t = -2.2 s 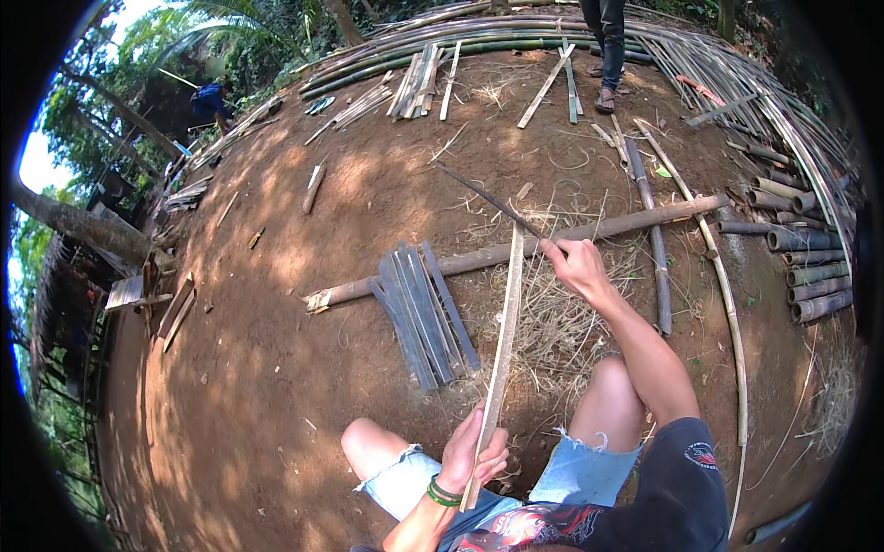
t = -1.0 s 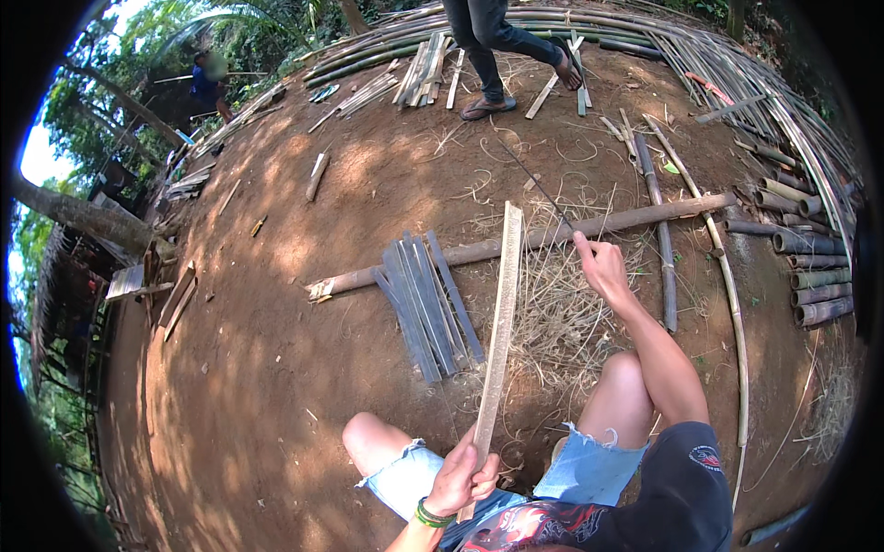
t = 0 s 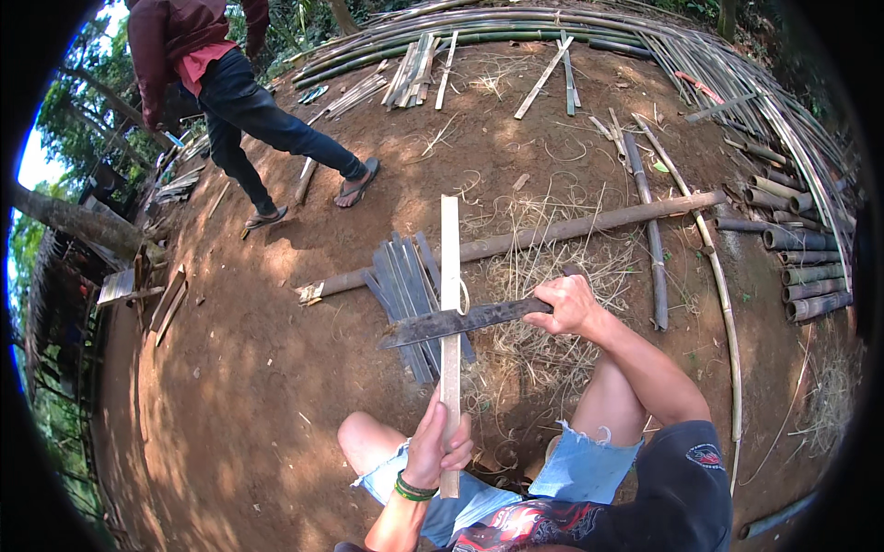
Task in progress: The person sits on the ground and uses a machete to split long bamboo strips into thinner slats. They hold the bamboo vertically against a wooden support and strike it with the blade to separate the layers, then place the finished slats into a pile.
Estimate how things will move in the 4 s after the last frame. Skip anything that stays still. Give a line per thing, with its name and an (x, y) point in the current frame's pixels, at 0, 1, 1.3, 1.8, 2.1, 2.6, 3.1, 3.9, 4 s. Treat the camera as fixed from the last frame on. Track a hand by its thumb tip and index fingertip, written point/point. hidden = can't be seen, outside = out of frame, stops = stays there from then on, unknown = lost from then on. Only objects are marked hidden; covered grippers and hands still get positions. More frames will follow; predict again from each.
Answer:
machete with wooden handle: (486, 315) (468, 311) (513, 253) (445, 338) (482, 266) (454, 352) (529, 208) (501, 249) (529, 221)
flat bamboo slat: (450, 345) (457, 340) (459, 387) (442, 318) (465, 352) (454, 306) (464, 361) (472, 365) (478, 367)
left hand: (437, 405)/(448, 378) (453, 392)/(458, 364) (448, 442)/(459, 415) (441, 353)/(455, 332) (458, 398)/(476, 376) (453, 345)/(464, 327) (454, 428)/(475, 409) (461, 414)/(481, 393) (459, 426)/(483, 407)
right hand: (520, 323)/(548, 310) (513, 322)/(539, 315) (543, 270)/(565, 277) (495, 349)/(519, 341) (517, 287)/(541, 295) (503, 354)/(527, 341) (554, 244)/(563, 262) (533, 271)/(556, 282) (554, 244)/(568, 263)

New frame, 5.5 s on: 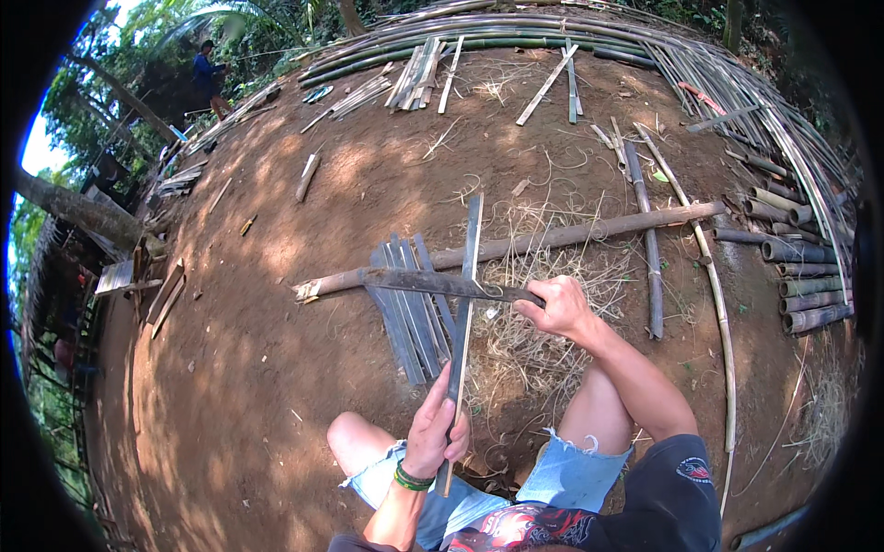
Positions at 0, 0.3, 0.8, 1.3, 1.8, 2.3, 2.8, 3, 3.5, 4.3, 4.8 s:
machete with wooden handle: (467, 288) (528, 212) (446, 337) (490, 263) (442, 337) (505, 233) (447, 347) (456, 318) (522, 230) (496, 256) (557, 229)
flat bamboo slat: (460, 345) (471, 361) (462, 333) (453, 380) (444, 343) (457, 374) (450, 333) (456, 348) (391, 293) (408, 396) (494, 371)
left hand: (450, 401)/(448, 366) (449, 434)/(456, 397) (446, 384)/(468, 361) (429, 433)/(455, 410) (420, 390)/(452, 369) (433, 434)/(464, 412) (443, 387)/(450, 359) (447, 399)/(454, 369) (421, 343)/(424, 331) (457, 343)/(449, 340) (438, 422)/(486, 410)
right hand: (515, 298)/(540, 301) (557, 253)/(562, 277) (496, 350)/(530, 336) (529, 283)/(552, 285) (492, 350)/(522, 341) (539, 261)/(559, 274) (497, 353)/(528, 337) (503, 328)/(534, 317) (523, 280)/(539, 301) (483, 282)/(491, 301) (531, 248)/(537, 263)

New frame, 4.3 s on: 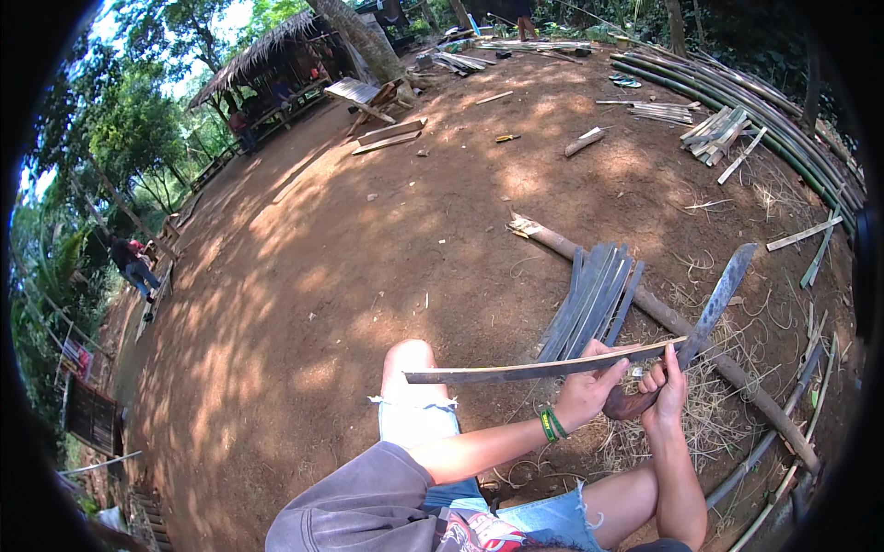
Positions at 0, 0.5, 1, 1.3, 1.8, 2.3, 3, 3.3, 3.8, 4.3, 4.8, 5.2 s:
machete with wooden handle: (699, 334) (746, 356) (748, 346) (718, 313) (638, 337) (642, 342) (725, 336) (599, 363) (758, 329) (666, 324) (612, 355) (654, 340)
flat bamboo slat: (550, 368) (623, 412) (641, 351) (651, 335) (662, 312) (649, 353) (601, 357) (641, 335) (602, 363) (625, 372) (636, 345) (620, 370)
left hand: (622, 367)/(618, 359) (562, 406)/(591, 432) (591, 379)/(613, 383) (614, 365)/(629, 368) (631, 353)/(637, 353) (604, 394)/(601, 403) (556, 404)/(557, 408) (595, 391)/(598, 394) (540, 424)/(541, 425) (570, 425)/(571, 425) (598, 381)/(603, 395) (568, 409)/(562, 428)
right hand: (675, 344)/(666, 362) (722, 353)/(714, 367) (729, 365)/(705, 370) (700, 367)/(681, 381) (651, 379)/(660, 392) (660, 377)/(677, 392) (723, 381)/(713, 403) (627, 393)/(653, 406) (747, 371)/(731, 393) (679, 370)/(689, 392) (638, 396)/(656, 408) (674, 378)/(689, 395)

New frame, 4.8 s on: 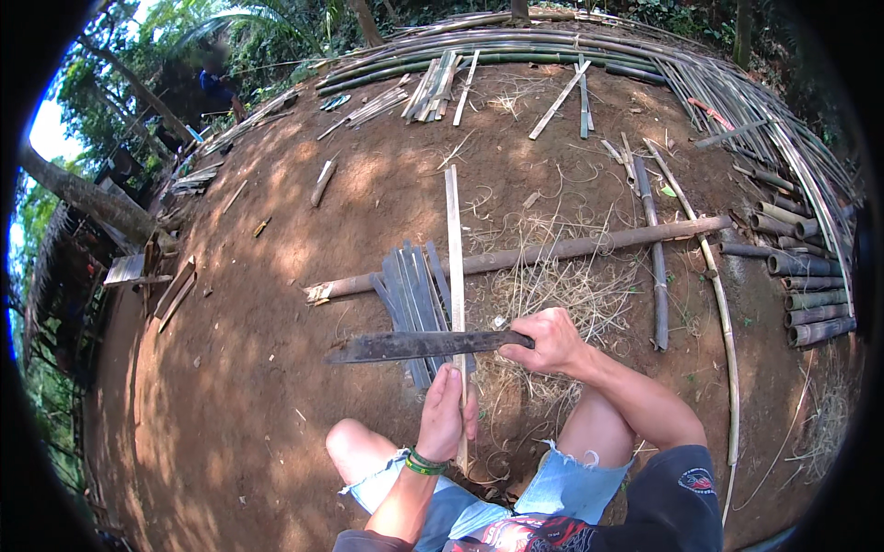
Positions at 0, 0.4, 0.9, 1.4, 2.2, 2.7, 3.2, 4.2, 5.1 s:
machete with wooden handle: (449, 344) (473, 300) (499, 254) (470, 280) (454, 318) (505, 236) (461, 306) (493, 288) (455, 326)
flat bamboo slat: (459, 320) (465, 348) (449, 361) (462, 356) (458, 306) (482, 381) (465, 323) (455, 398) (460, 354)
left hand: (456, 373)/(471, 377) (456, 412)/(468, 427) (440, 400)/(457, 421) (453, 407)/(465, 433) (457, 346)/(456, 321) (473, 433)/(472, 402) (456, 349)/(473, 333) (452, 436)/(462, 410) (473, 412)/(459, 369)
right hand: (500, 352)/(527, 342) (517, 311)/(546, 306) (537, 285)/(553, 299) (516, 301)/(539, 304) (504, 330)/(525, 330) (539, 266)/(557, 282) (506, 327)/(527, 330) (534, 289)/(558, 294) (499, 325)/(531, 317)

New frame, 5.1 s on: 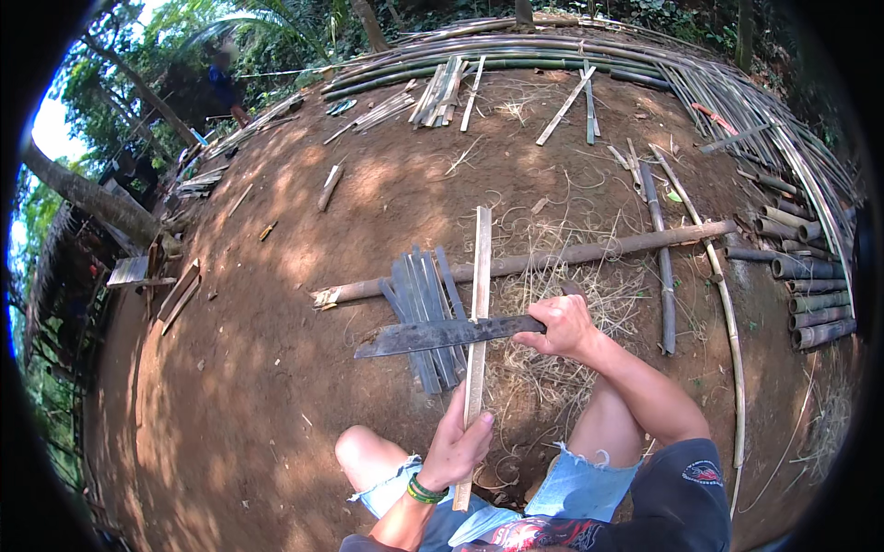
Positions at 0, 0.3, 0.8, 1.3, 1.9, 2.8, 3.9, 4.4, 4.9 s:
machete with wooden handle: (470, 331) (524, 260) (453, 351) (494, 274) (469, 329) (471, 324) (544, 237) (550, 243) (589, 225)
flat bamboo slat: (477, 359) (475, 399) (464, 336) (478, 363) (459, 332) (468, 319) (422, 301) (443, 347) (518, 356)
left hand: (490, 417)/(475, 374) (478, 456)/(476, 418) (486, 393)/(471, 340) (500, 428)/(478, 375) (465, 365)/(471, 346) (470, 364)/(476, 339) (451, 329)/(440, 311) (484, 322)/(476, 307) (478, 417)/(500, 401)
right hand: (514, 330)/(545, 322) (555, 281)/(577, 290) (499, 361)/(530, 353) (529, 296)/(551, 302) (514, 340)/(538, 340) (523, 338)/(545, 336) (543, 287)/(551, 306) (532, 287)/(541, 303) (569, 262)/(568, 280)

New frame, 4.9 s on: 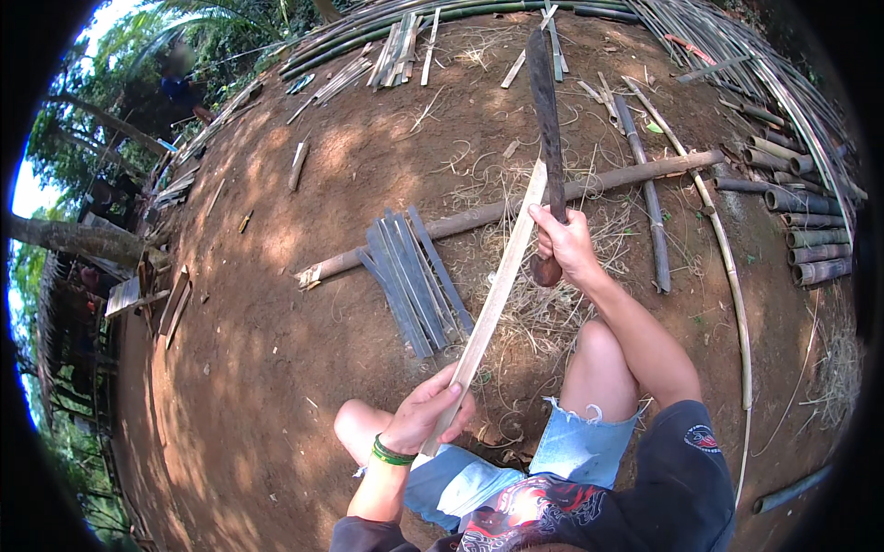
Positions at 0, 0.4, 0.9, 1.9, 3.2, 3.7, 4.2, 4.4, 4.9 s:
machete with wooden handle: (554, 163) (428, 289) (435, 279) (431, 306) (462, 229) (440, 286) (435, 302) (473, 221) (519, 185)
flat bamboo slat: (490, 315) (452, 248) (448, 272) (442, 288) (449, 319) (438, 293) (440, 286) (459, 329) (482, 337)
left hand: (454, 384)/(479, 364) (480, 332)/(463, 286) (484, 370)/(454, 324) (447, 361)/(457, 333) (455, 392)/(468, 386) (432, 350)/(456, 328) (453, 361)/(445, 334) (464, 402)/(453, 373) (474, 412)/(460, 392)
right hand: (536, 206)/(538, 226) (477, 301)/(506, 301) (483, 288)/(516, 278) (482, 303)/(511, 291) (506, 244)/(530, 247) (491, 293)/(521, 289) (485, 309)/(518, 294) (515, 240)/(541, 247) (515, 229)/(520, 240)

